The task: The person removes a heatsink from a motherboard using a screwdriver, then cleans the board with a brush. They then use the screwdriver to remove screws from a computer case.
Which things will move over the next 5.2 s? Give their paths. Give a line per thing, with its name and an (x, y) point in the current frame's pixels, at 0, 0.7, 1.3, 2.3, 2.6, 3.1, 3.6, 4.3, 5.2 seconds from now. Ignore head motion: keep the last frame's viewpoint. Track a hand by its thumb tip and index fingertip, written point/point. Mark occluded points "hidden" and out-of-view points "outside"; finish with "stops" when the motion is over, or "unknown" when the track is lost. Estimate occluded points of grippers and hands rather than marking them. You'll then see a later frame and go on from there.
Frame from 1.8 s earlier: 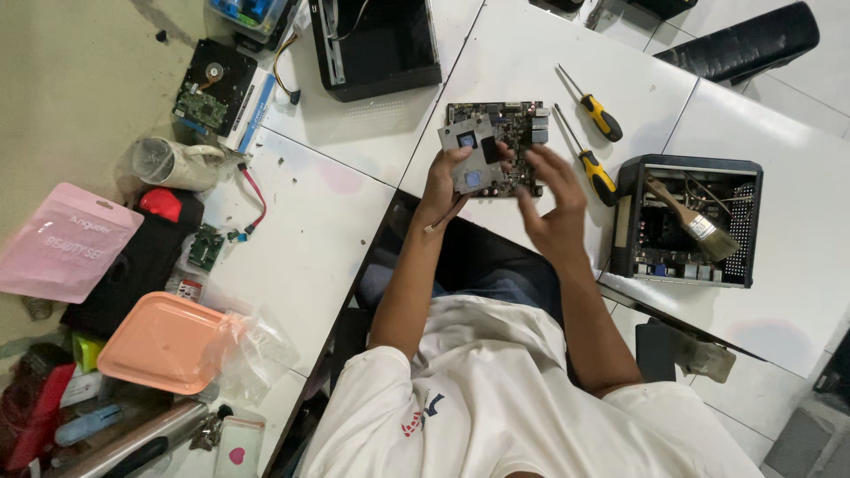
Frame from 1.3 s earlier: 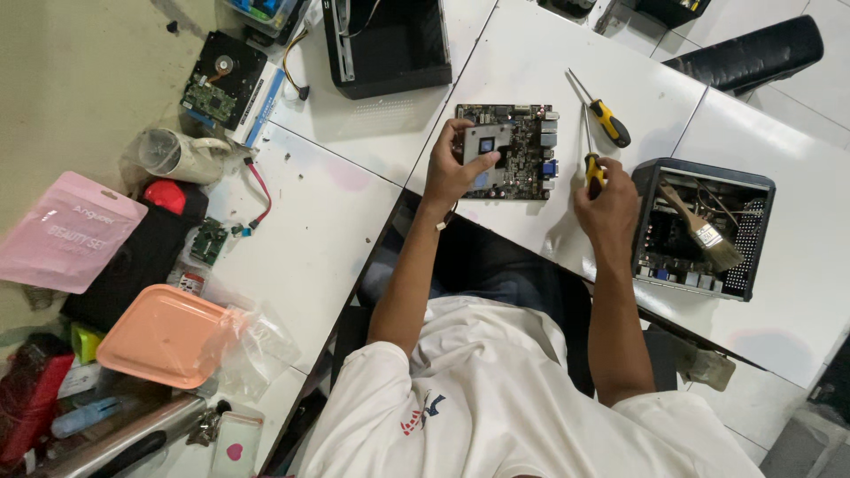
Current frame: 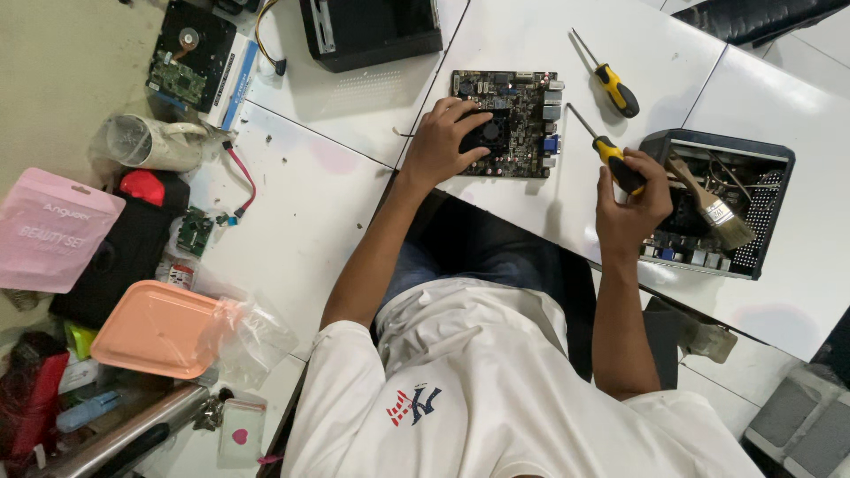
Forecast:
black heatsink with fan: (483, 135) (467, 108) (426, 110) (321, 151) (304, 154) (283, 152) stops
small motherboard: (505, 123) (505, 123) (505, 123) (505, 123) (505, 123) (505, 123) (504, 122) (482, 133) (493, 138)
yellow and black screwdriver: (606, 150) (576, 159) (573, 160) (561, 165) (555, 169) (558, 170) (564, 163) (558, 157) (558, 157)
wooden-handled paintbrush: (712, 207) (712, 207) (712, 207) (712, 207) (712, 207) (712, 207) (712, 207) (712, 207) (498, 149)
left hand: (485, 151)/(490, 116) (434, 110)/(452, 93) (439, 122)/(407, 96) (332, 161)/(305, 144) (317, 168)/(285, 151) (294, 164)/(260, 153) (535, 152)/(511, 108) (544, 163)/(512, 108) (468, 147)/(465, 112)
right hand: (603, 162)/(628, 160) (569, 182)/(579, 180) (573, 180)/(579, 180) (569, 179)/(577, 181) (560, 175)/(571, 183) (576, 191)/(575, 187) (570, 185)/(576, 181) (674, 174)/(692, 149) (509, 149)/(502, 149)

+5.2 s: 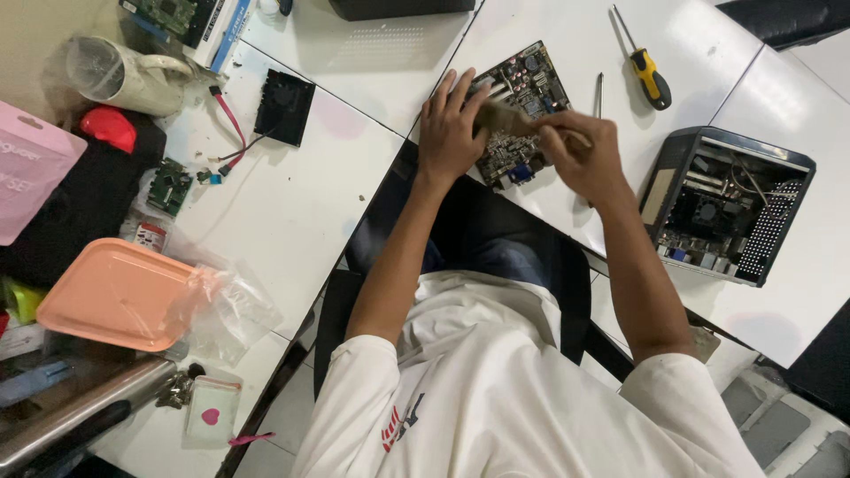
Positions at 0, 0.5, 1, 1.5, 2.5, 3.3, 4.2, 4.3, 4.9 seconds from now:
small motherboard: (511, 117) (517, 114) (518, 115) (520, 113) (522, 120) (487, 105) stops
wooden-handled paintbrush: (529, 126) (538, 133) (549, 148) (560, 133) (586, 80) (587, 132) (636, 48) (643, 56) (598, 105)
left hand: (486, 124)/(488, 84) (484, 109)/(492, 78) (484, 111)/(496, 79) (487, 108)/(499, 80) (480, 119)/(500, 85) (520, 140)/(526, 113) (513, 139)/(522, 92) (513, 141)/(528, 101) (513, 147)/(529, 113)
right hand: (541, 127)/(532, 127) (547, 123)/(544, 136) (556, 131)/(551, 143) (568, 107)/(568, 128) (594, 54)/(599, 67) (593, 118)/(588, 120) (649, 42)/(643, 51) (635, 81)/(637, 68) (541, 99)/(543, 87)

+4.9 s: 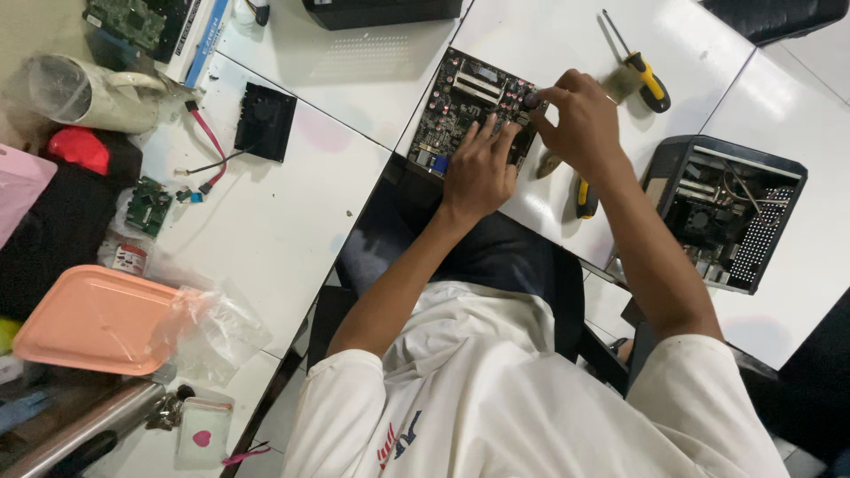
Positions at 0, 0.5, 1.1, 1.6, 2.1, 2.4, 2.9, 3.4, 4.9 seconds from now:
yellow and black screwdriver: (587, 179) (587, 179) (587, 179) (587, 179) (619, 160) (648, 170) (617, 177) (606, 178) (578, 148)
left hand: (502, 160)/(518, 126) (504, 165)/(517, 130) (504, 167)/(517, 133) (506, 171)/(517, 135) (505, 177)/(519, 146) (491, 181)/(510, 157) (523, 161)/(524, 109) (521, 164)/(525, 110) (519, 166)/(526, 118)
right hand: (530, 110)/(532, 98) (535, 104)/(539, 97) (535, 105)/(531, 99) (581, 121)/(599, 109) (617, 180)/(633, 156) (633, 180)/(641, 157) (598, 188)/(591, 175) (584, 195)/(577, 179) (596, 165)/(580, 159)

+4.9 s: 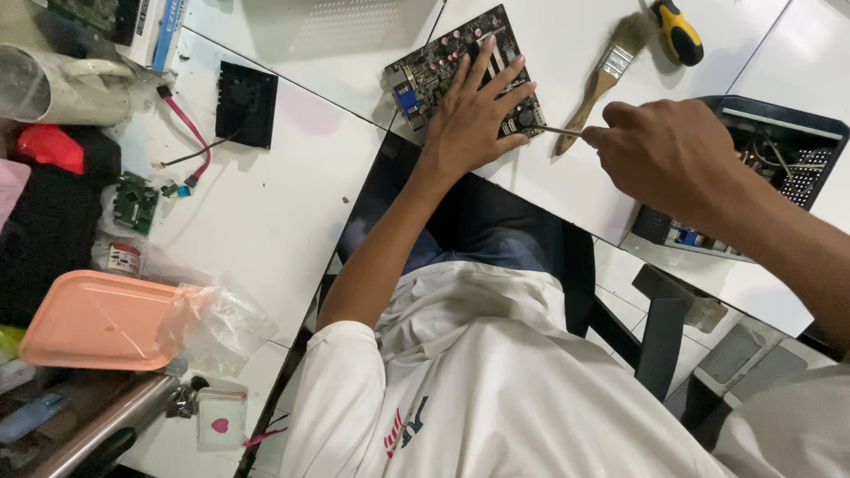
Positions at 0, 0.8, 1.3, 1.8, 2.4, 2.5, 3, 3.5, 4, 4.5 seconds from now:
small motherboard: (465, 84) (466, 85) (466, 84) (469, 85) (479, 93) (481, 93) (492, 101) (483, 99) (479, 98) (475, 100)
yellow and black screwdriver: (600, 138) (590, 169) (637, 122) (612, 114) (605, 111) (603, 111) (601, 113) (612, 120) (617, 113) (622, 112)
left hand: (527, 139)/(535, 84) (528, 139)/(535, 84) (525, 138)/(532, 110) (523, 140)/(527, 115) (527, 142)/(529, 120) (525, 143)/(529, 121) (525, 146)/(529, 117) (522, 151)/(533, 104) (521, 154)/(534, 106) (515, 135)/(530, 114)
right hand: (614, 138)/(595, 131) (590, 172)/(585, 166) (631, 133)/(634, 109) (601, 130)/(608, 102) (592, 133)/(604, 109) (593, 130)/(604, 106) (588, 133)/(600, 105) (595, 135)/(611, 82) (584, 135)/(590, 133) (600, 134)/(597, 130)

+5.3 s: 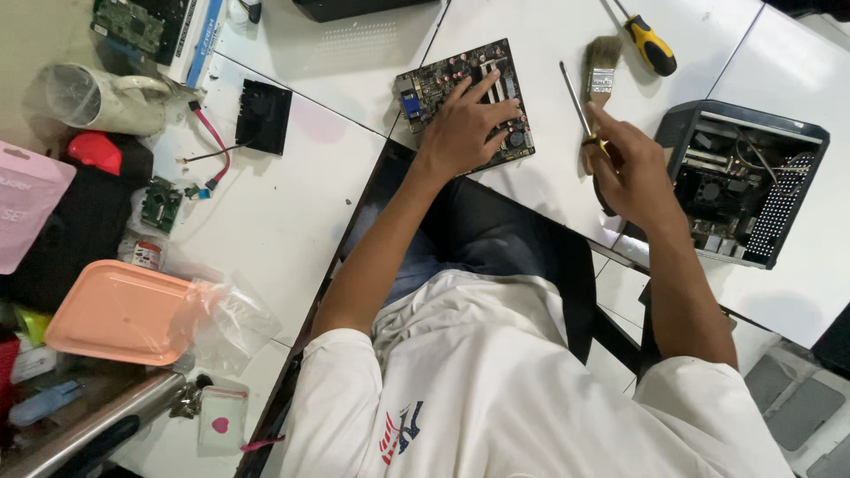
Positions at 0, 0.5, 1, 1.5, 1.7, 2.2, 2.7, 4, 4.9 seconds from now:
yellow and black screwdriver: (588, 138) (581, 164) (601, 163) (583, 160) (581, 157) (578, 153) (568, 137) (560, 123) (563, 141)
right hand: (595, 149)/(589, 106) (583, 168)/(564, 143) (587, 135)/(568, 147) (559, 143)/(552, 151) (557, 141)/(551, 149) (551, 137)/(548, 151) (541, 127)/(541, 139) (531, 113)/(538, 129) (542, 127)/(543, 140)

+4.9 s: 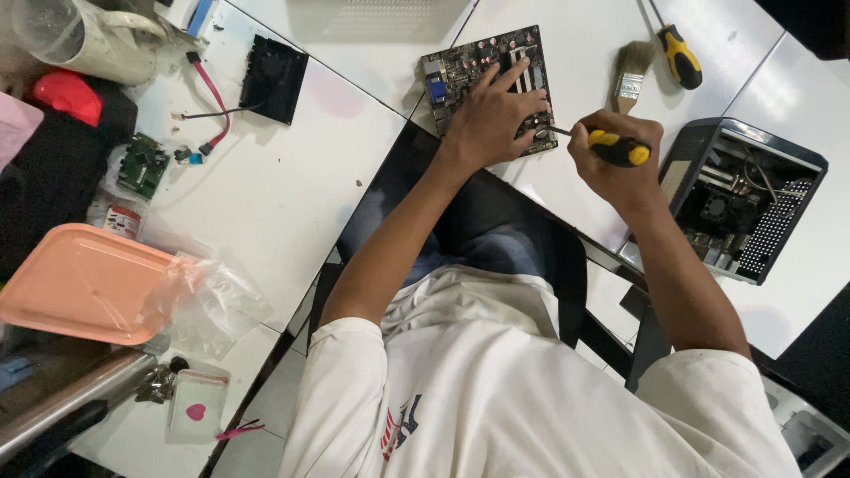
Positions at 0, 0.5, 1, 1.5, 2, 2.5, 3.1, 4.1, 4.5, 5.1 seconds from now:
yellow and black screwdriver: (599, 142) (611, 122) (617, 135) (612, 142) (660, 142) (659, 141) (642, 145) (597, 145) (588, 137) (588, 137)
left hand: (535, 129)/(547, 107) (537, 146)/(550, 107) (539, 149)/(549, 109) (536, 149)/(549, 109) (532, 135)/(549, 120) (541, 133)/(543, 121) (531, 132)/(544, 133) (530, 129)/(544, 128) (532, 128)/(543, 125) (533, 122)/(546, 121)
right hand: (579, 126)/(578, 139) (589, 109)/(586, 127) (591, 119)/(583, 132) (587, 126)/(578, 141) (641, 125)/(639, 121) (619, 134)/(627, 125) (607, 140)/(616, 124) (603, 144)/(583, 138) (570, 143)/(572, 123) (560, 143)/(557, 125)

